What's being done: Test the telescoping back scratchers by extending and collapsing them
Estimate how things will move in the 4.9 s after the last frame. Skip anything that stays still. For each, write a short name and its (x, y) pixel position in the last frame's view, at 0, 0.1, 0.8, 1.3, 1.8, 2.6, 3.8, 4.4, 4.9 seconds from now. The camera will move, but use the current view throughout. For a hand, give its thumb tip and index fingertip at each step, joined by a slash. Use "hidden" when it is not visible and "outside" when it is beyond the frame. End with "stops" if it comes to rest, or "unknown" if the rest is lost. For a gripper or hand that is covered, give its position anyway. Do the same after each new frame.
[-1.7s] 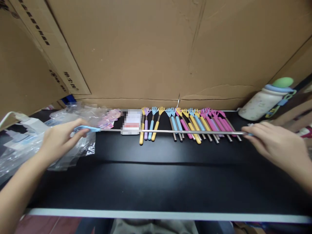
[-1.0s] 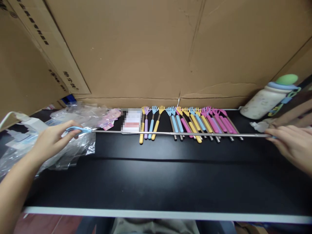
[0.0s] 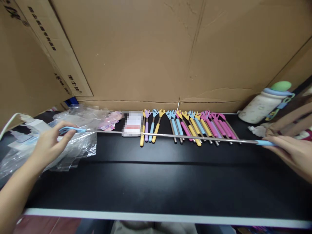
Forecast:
blue telescoping back scratcher: (175, 136) (177, 140) (174, 147) (173, 150) (170, 150) (183, 137) (171, 145) (171, 145) (169, 143)
left hand: (76, 129)/(75, 130) (86, 132)/(86, 133) (129, 140)/(127, 141) (151, 144)/(150, 144) (158, 151)/(155, 149) (130, 133)/(123, 134) (131, 147)/(131, 146) (160, 144)/(155, 143) (151, 143)/(152, 140)
right hand: (261, 146)/(266, 142) (256, 148)/(258, 142) (211, 154)/(210, 150) (186, 152)/(189, 151) (170, 150)/(176, 151) (233, 142)/(235, 138) (210, 145)/(209, 144) (174, 146)/(179, 147) (178, 146)/(178, 142)

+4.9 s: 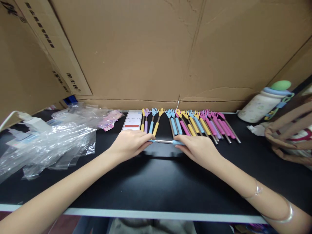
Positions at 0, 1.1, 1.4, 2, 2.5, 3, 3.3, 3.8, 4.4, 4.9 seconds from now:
blue telescoping back scratcher: (168, 142) (159, 142) (156, 146) (165, 143) (166, 145) (164, 143) (164, 139) (164, 139) (165, 132) (164, 127)
left hand: (150, 141)/(151, 139) (147, 128)/(143, 124) (145, 126)/(141, 123) (156, 151)/(163, 143) (155, 156)/(163, 150) (156, 156)/(161, 152) (156, 157)/(160, 156) (156, 156)/(160, 154) (151, 145)/(156, 141) (151, 146)/(160, 140)
right hand: (177, 145)/(177, 141) (171, 158)/(165, 146) (169, 176)/(161, 167) (167, 188)/(161, 157) (166, 182)/(164, 156) (166, 170)/(164, 157) (167, 163)/(165, 159) (168, 165)/(165, 159) (170, 151)/(166, 146) (169, 147)/(163, 138)

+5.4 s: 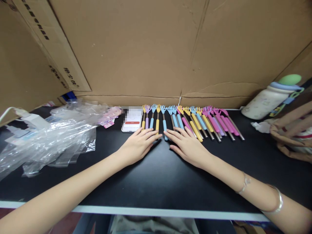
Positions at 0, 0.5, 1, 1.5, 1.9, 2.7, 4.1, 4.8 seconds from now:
blue-clawed metal back scratcher: (173, 123) (173, 123) (173, 123) (173, 123) (173, 123) (173, 123) (172, 124) (169, 130)
left hand: (153, 143)/(161, 136) (159, 152)/(163, 152) (159, 154)/(161, 154) (157, 153)/(162, 154) stops
right hand: (170, 145)/(164, 133) (171, 150)/(169, 151) (169, 155)/(170, 157) (169, 154)/(169, 157) (170, 154)/(169, 156) (173, 157)/(170, 158) (179, 142)/(173, 132) (178, 144)/(172, 139)

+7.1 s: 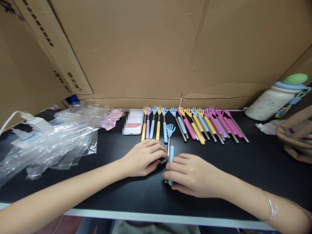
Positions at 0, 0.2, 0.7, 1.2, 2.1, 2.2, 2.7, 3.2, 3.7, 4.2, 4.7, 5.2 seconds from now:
blue-clawed metal back scratcher: (169, 151) (167, 159) (166, 176) (163, 187) (148, 144) (145, 140) (144, 140) (144, 138) (144, 138) (145, 140) (145, 144) (145, 145)
light blue handle sleeve: (171, 164) (170, 170) (176, 167) (177, 166) (184, 139) (185, 138) (183, 141) (186, 139) (185, 140) (186, 143) (185, 153) (184, 152)
left hand: (159, 160)/(166, 158) (159, 161)/(169, 159) (164, 175)/(167, 176) (166, 189)/(165, 185) (155, 146)/(157, 143) (153, 141)/(152, 139) (153, 140)/(152, 138) (151, 139)/(151, 137) (150, 139)/(150, 136) (150, 141)/(149, 139) (152, 143)/(149, 144) (153, 144)/(149, 146)
right hand: (172, 183)/(167, 177) (172, 193)/(167, 189) (175, 192)/(175, 186) (177, 169)/(180, 168) (185, 141)/(177, 133) (187, 140)/(178, 131) (185, 143)/(175, 137) (186, 141)/(177, 136) (185, 142)/(176, 137) (185, 144)/(177, 140) (182, 149)/(176, 152) (180, 150)/(176, 150)

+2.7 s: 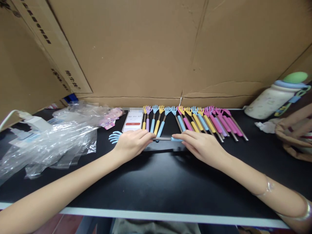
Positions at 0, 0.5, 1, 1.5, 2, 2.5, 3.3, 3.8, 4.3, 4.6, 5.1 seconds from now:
blue-clawed metal back scratcher: (144, 138) (143, 137) (144, 137) (145, 138) (144, 142) (145, 143) (147, 145) (147, 149) (149, 144) (150, 136) (149, 134)
light blue handle sleeve: (183, 140) (185, 138) (185, 138) (186, 141) (185, 151) (184, 150) (184, 147) (185, 157) (185, 150) (188, 138) (188, 136)
left hand: (152, 139)/(152, 136) (151, 138)/(150, 135) (149, 137)/(150, 135) (150, 139)/(149, 138) (152, 142)/(149, 142) (153, 143)/(148, 144) (153, 145)/(149, 146) (154, 147)/(151, 148) (155, 147)/(155, 144) (147, 137)/(145, 136) (146, 134)/(142, 133)
right hand: (185, 141)/(175, 135) (186, 139)/(177, 135) (185, 140)/(176, 136) (185, 143)/(177, 139) (181, 148)/(176, 150) (180, 148)/(175, 149) (183, 147)/(175, 143) (181, 151)/(176, 156) (181, 152)/(177, 152) (185, 140)/(184, 137) (188, 137)/(188, 137)

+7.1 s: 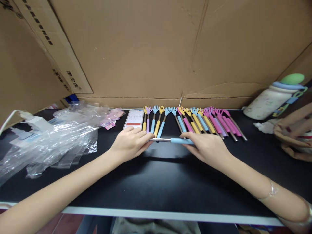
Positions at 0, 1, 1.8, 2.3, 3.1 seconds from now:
light blue handle sleeve: (185, 142) (183, 134) (183, 144) (181, 143) (182, 142)
left hand: (150, 139)/(150, 137) (144, 134)/(141, 132) (147, 140)/(143, 138) (148, 141)/(143, 141) (150, 141)/(144, 140)
right hand: (184, 142)/(183, 138) (189, 135)/(190, 136) (185, 143)/(195, 153) (183, 144)/(191, 151) (184, 144)/(190, 144)

